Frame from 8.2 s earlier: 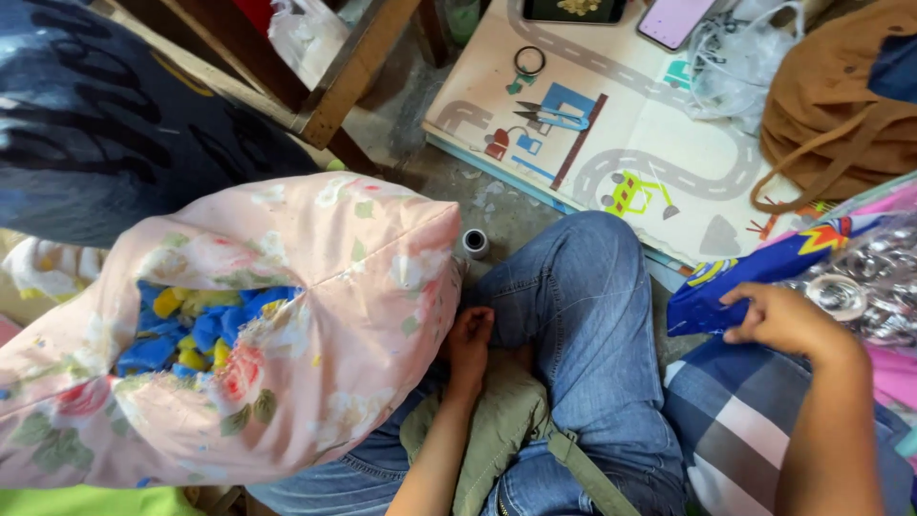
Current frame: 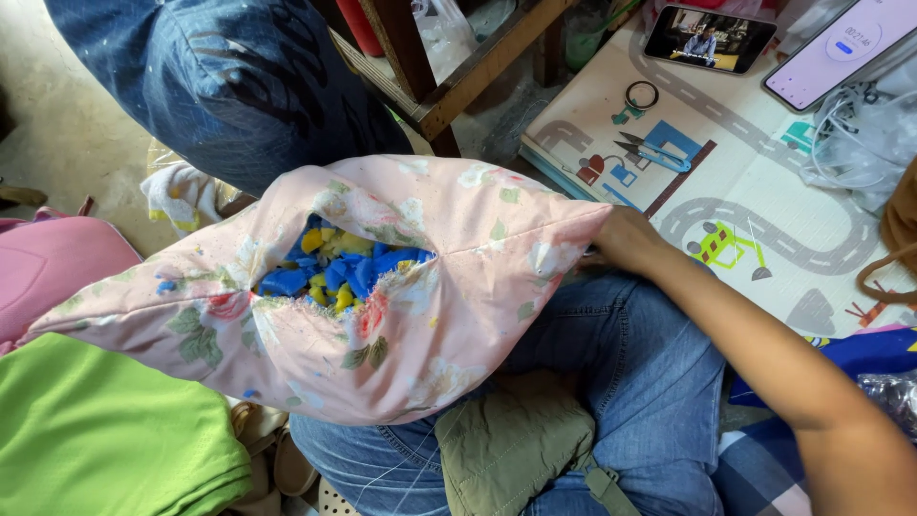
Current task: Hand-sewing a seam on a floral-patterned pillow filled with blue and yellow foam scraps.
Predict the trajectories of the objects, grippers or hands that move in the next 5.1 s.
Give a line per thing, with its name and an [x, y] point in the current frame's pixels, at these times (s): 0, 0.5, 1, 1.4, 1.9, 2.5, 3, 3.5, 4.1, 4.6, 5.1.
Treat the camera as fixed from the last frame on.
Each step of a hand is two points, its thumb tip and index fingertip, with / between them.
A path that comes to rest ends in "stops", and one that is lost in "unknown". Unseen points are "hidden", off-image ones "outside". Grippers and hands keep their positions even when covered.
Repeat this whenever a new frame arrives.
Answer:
blue thread snips: [655, 153] [655, 153] [665, 147] [655, 166] [610, 228] [591, 249] [666, 187] [643, 246] stops
length of white thread: hidden hidden hidden hidden [395, 475] [405, 472] [402, 482] outside [425, 480] [403, 487] [420, 498]
right hand: [581, 261]/[583, 236] [575, 243]/[567, 228] [644, 174]/[661, 139] [650, 188]/[660, 172] [600, 229]/[598, 245] [576, 250]/[603, 272] [637, 196]/[652, 193] [623, 280]/[627, 276] [461, 417]/[459, 404] [501, 424]/[494, 419] [542, 423]/[539, 413]

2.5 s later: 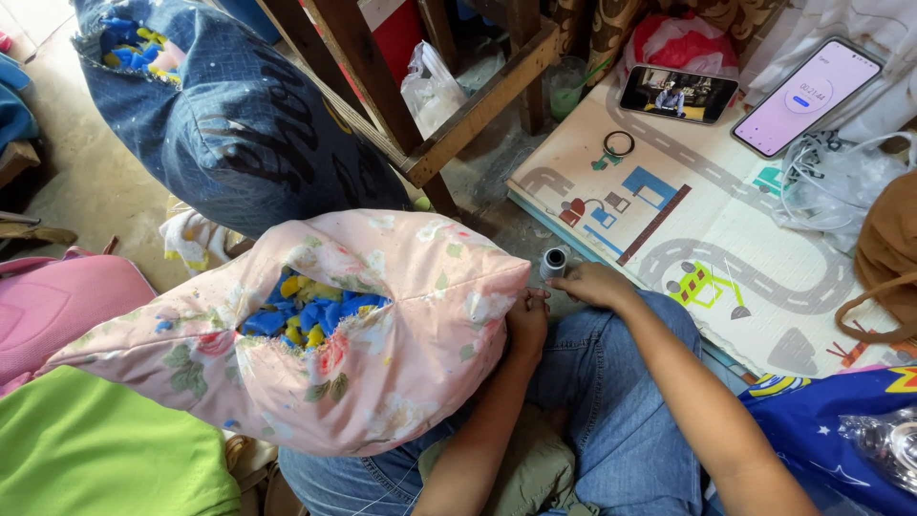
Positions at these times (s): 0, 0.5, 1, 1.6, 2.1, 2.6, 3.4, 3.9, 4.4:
blue thread snips: [555, 282] [624, 224] [581, 281] stops
length of white thread: [387, 499] [380, 507] outside [403, 506] [376, 509] outside outside stops
left hand: [537, 293]/[547, 296] [547, 351]/[558, 353] outside outside [447, 449]/[444, 434] [488, 453]/[491, 443] [497, 465]/[504, 465] [518, 502]/[521, 509] [523, 507]/outside
right hand: [550, 283]/[576, 303] [607, 232]/[623, 228] [588, 311]/[591, 307] [441, 445]/[440, 432] [471, 449]/[465, 445] [500, 445]/[497, 435] [516, 480]/[515, 461] [524, 506]/[519, 477] outside/[519, 496]

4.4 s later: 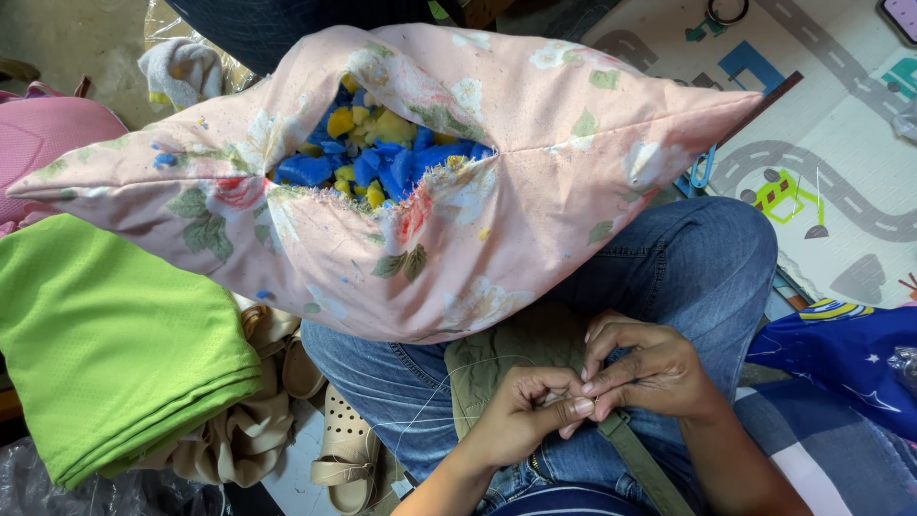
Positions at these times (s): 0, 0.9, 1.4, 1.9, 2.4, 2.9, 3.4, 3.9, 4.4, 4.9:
blue thread snips: [702, 168] [702, 168] [702, 168] [702, 168] [702, 168] [722, 126] [700, 133] [644, 321] [634, 336] [715, 122]
length of white thread: [423, 409] [418, 412] [403, 430] [441, 409] [461, 402] [449, 405] [442, 409] [429, 410] [435, 409] [449, 413]
left hand: [590, 405]/[590, 417] [573, 384]/[578, 398] [555, 388]/[559, 398] [581, 377]/[591, 348] [580, 369]/[581, 369] [575, 356]/[580, 348] [571, 346]/[574, 338] [577, 343]/[582, 339] [597, 357]/[601, 357] [603, 370]/[608, 368]
right hand: [597, 418]/[591, 395] [586, 395]/[591, 386] [587, 364]/[588, 362] [599, 371]/[595, 366] [609, 369]/[615, 364] [692, 141]/[732, 121] [703, 154]/[726, 131] [653, 312]/[645, 313] [635, 340]/[624, 339] [724, 158]/[742, 117]

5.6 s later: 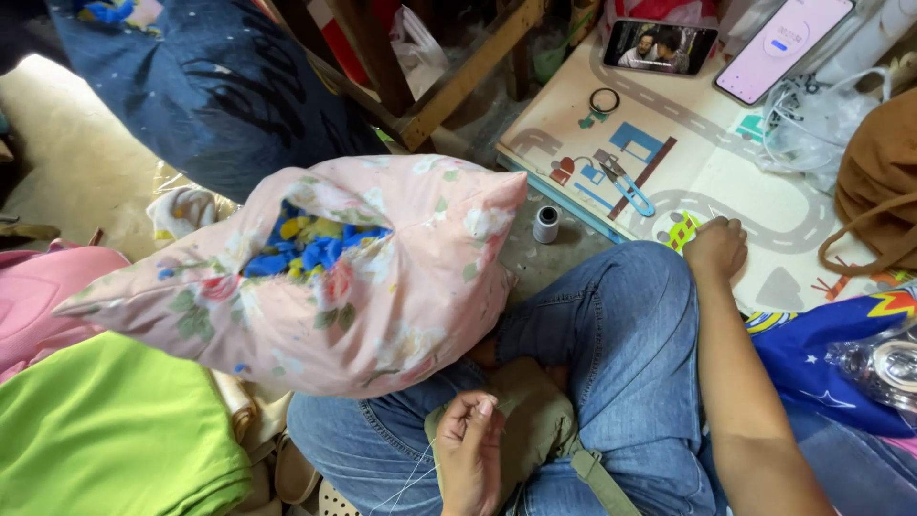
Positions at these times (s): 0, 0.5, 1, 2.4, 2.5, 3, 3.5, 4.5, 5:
length of white thread: [418, 470] [391, 505] [364, 482] [346, 461] [346, 461] [346, 460] stops
left hand: [488, 406]/[492, 400] [500, 415]/[502, 410] [484, 406]/[486, 405] [463, 407]/[458, 400] stops
right hand: [704, 234]/[701, 233] [659, 258]/[664, 254] [618, 313]/[621, 304] [490, 415]/[475, 398] [488, 414]/[474, 397] [486, 414]/[471, 395] [484, 413]/[472, 396] [477, 414]/[464, 396] [476, 414]/[465, 402]

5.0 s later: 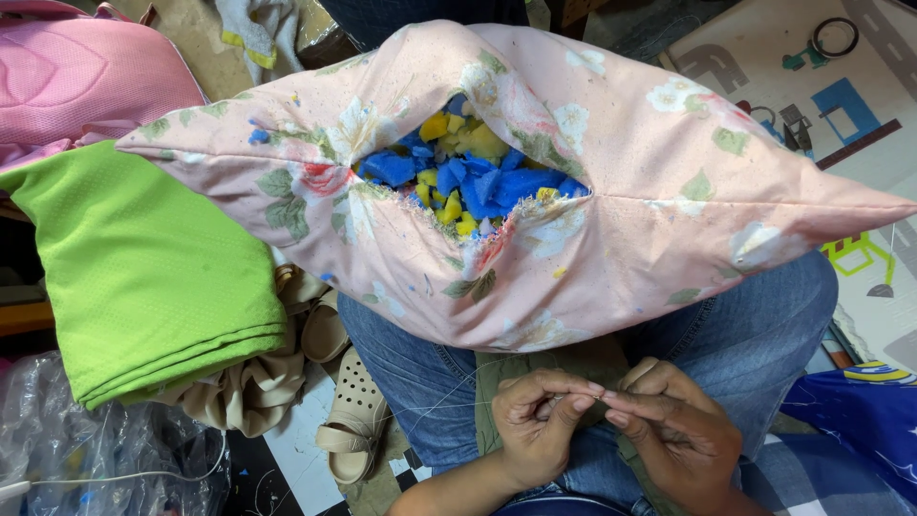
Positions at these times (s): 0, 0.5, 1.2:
sewing needle: [602, 398] [600, 391] [645, 346]
left hand: [590, 396]/[591, 391] [598, 390]/[598, 384] [561, 367]/[566, 356]
right hand: [607, 417]/[604, 402] [606, 409]/[602, 392] [664, 359]/[665, 341]

